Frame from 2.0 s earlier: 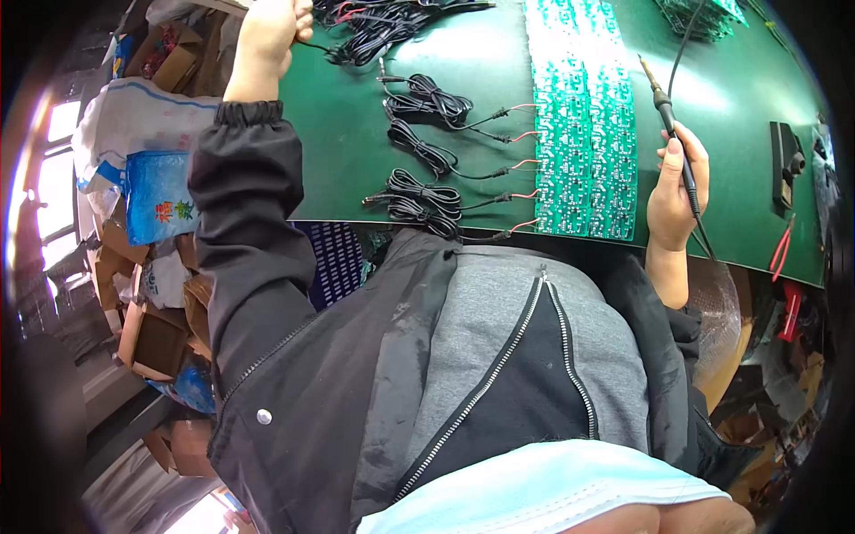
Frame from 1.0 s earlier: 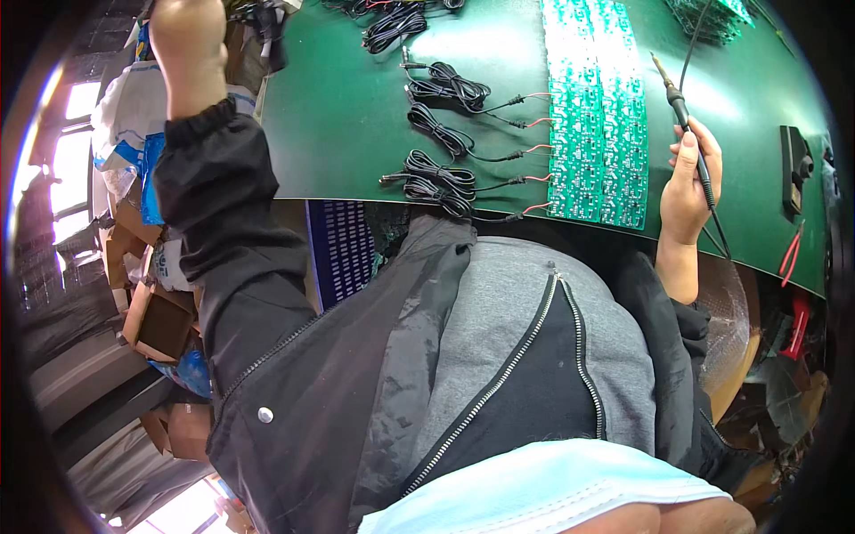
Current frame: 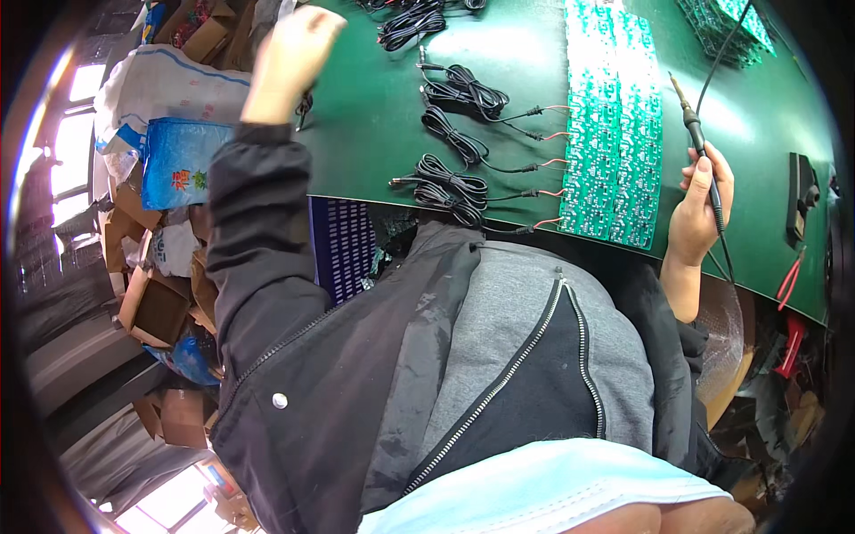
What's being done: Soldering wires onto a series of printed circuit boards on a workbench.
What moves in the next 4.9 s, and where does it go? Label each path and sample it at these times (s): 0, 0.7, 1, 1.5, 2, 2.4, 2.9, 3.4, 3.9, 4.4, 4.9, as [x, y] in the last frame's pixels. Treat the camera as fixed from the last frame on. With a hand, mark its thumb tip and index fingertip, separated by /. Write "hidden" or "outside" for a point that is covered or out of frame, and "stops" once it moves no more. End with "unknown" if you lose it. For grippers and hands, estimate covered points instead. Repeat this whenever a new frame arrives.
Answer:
black soldering iron: [701, 149] [701, 148] [699, 148] [700, 143] [704, 157] [702, 158] [706, 150] [686, 146] [664, 137] [654, 130] [668, 138]
coiled black power cable: [305, 104] [370, 71] [363, 115] [365, 112] [404, 92] [450, 73] [462, 66] stops
left hand: [334, 21]/[329, 17] [366, 50]/[362, 39] [355, 41]/[342, 46] [356, 119]/[347, 120] [469, 54]/[462, 55] [558, 78]/[553, 78] [557, 86]/[550, 82] [556, 84]/[554, 89] [563, 82]/[554, 82] unknown

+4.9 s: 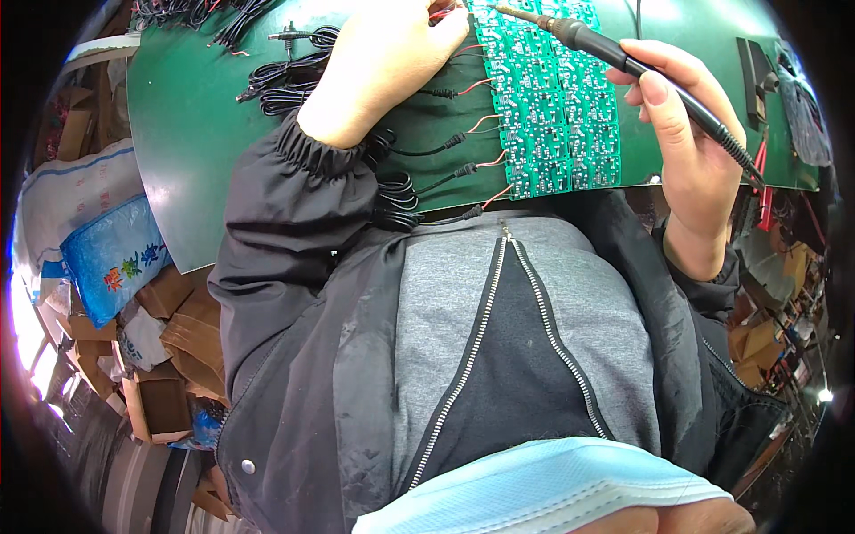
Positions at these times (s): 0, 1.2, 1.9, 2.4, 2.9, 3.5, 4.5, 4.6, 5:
black soldering iron: [633, 67] [628, 68] [616, 62] [640, 66] [652, 78] [620, 73] [665, 71] [671, 66] [691, 5]
left hand: [466, 13]/[452, 13] [467, 15]/[455, 13] [468, 14]/[454, 14] [467, 14]/[453, 12] [473, 24]/[459, 24] [468, 22]/[455, 15] [466, 21]/[452, 14] [464, 20]/[450, 13] [419, 22]/[414, 8]
right hand: [646, 78]/[628, 44] [639, 78]/[620, 46] [628, 68]/[608, 37] [653, 74]/[631, 41] [672, 88]/[650, 53] [634, 84]/[616, 51] [682, 82]/[659, 48] [688, 77]/[666, 43] [698, 6]/outside

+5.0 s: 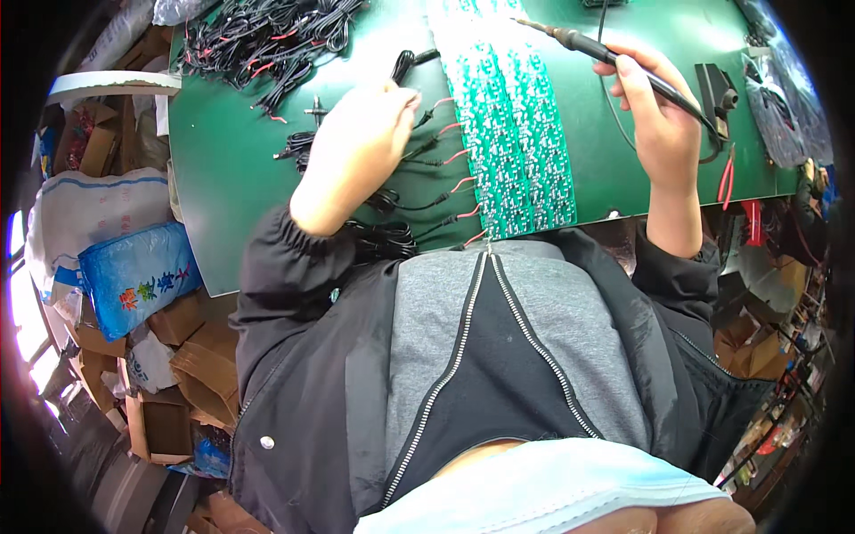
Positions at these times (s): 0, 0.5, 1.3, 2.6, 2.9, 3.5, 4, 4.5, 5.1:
black soldering iron: [617, 61] outside hidden [557, 108] [549, 107] [572, 98] [574, 96] [547, 102] [552, 94]
left hand: [415, 107]/[412, 94] [445, 82]/[441, 76] [444, 84]/[444, 74] [450, 82]/[443, 81] [449, 85]/[441, 82] [451, 85]/[442, 83] [442, 79]/[438, 71] [446, 76]/[439, 75] [448, 77]/[438, 79]
right hand: [622, 61]/[605, 42] outside outside [563, 116]/[550, 92] [556, 115]/[541, 93] [579, 105]/[566, 83] [584, 104]/[570, 82] [554, 108]/[543, 85] [558, 103]/[546, 79]

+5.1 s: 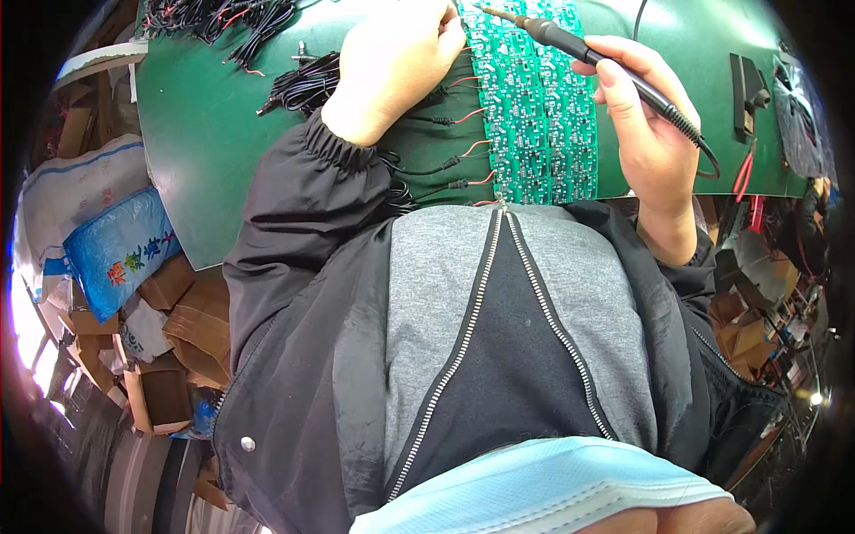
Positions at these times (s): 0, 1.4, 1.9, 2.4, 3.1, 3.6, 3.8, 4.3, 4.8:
black soldering iron: [596, 59] [578, 21] [570, 24] [573, 17] outside outside outside [588, 27] [584, 27]
left hand: [463, 21]/[451, 22] outside outside stops
right hand: [603, 71]/[591, 40] [580, 33]/[569, 10] [576, 38]/[563, 13] [580, 29]/[570, 5] outside outside outside [609, 39]/[589, 15] [603, 38]/[582, 15]

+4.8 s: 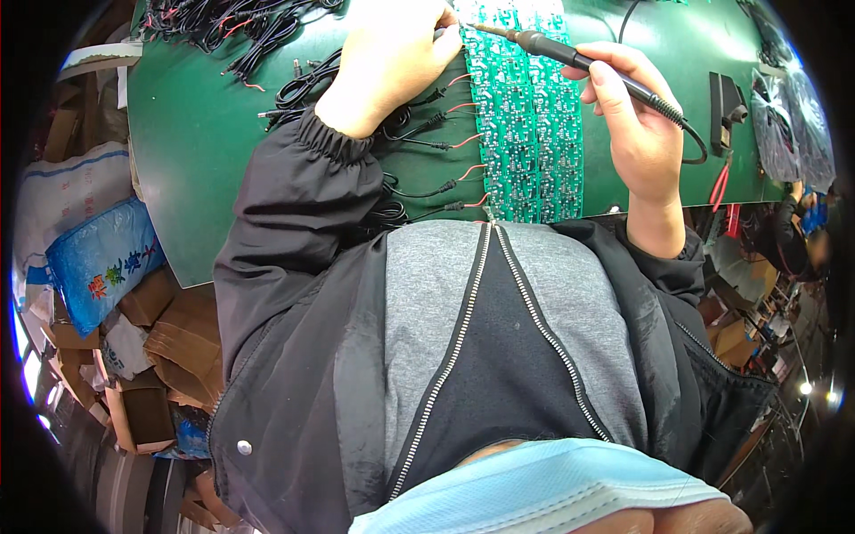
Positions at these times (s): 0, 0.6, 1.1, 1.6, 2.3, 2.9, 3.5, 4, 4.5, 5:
black soldering iron: [580, 61] [611, 64] [636, 89] [636, 101] [655, 121] [655, 123] [649, 121] [641, 116] [648, 124] [650, 118]
coiled black power cable: hidden hidden hidden hidden [262, 17] [156, 44] [95, 161] [216, 96] [212, 120] [209, 141]
left hand: [457, 26]/[448, 15] [462, 25]/[448, 14] [277, 2]/[266, 1] [232, 6]/[237, 10] outside unknown
right hand: [596, 73]/[578, 50] [628, 78]/[612, 51] [659, 112]/[646, 84] [662, 126]/[649, 98] [677, 146]/[668, 120] [674, 142]/[664, 117] [672, 144]/[660, 118] [672, 142]/[656, 114] [672, 144]/[656, 118] [675, 136]/[659, 110]

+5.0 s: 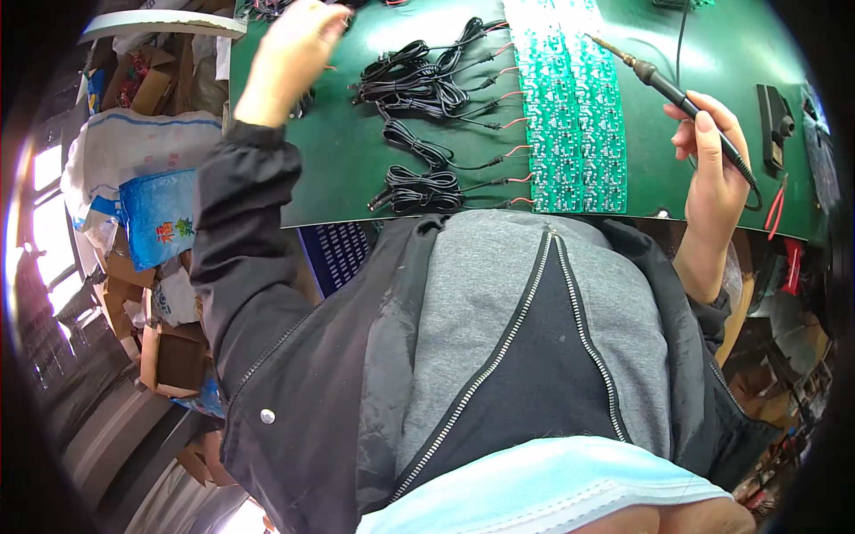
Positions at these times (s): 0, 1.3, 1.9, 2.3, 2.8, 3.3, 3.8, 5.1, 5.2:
black soldering iron: [680, 101] [585, 25] outside [607, 24] [590, 20] [589, 18] outside [605, 26] [600, 29]
coiled black power cable: [302, 99] [393, 32] [369, 38] [382, 26] stops
left hand: [349, 21]/[352, 11] [516, 29]/[518, 17] [481, 0]/outside [504, 6]/outside [499, 7]/[490, 1] [502, 8]/[492, 1] [502, 6]/outside stops
right hand: [705, 116]/[689, 95] [535, 28]/outside outside [611, 30]/[600, 14] [593, 27]/[583, 12] [592, 26]/[582, 14] outside [613, 31]/[599, 13] [609, 33]/[593, 17]

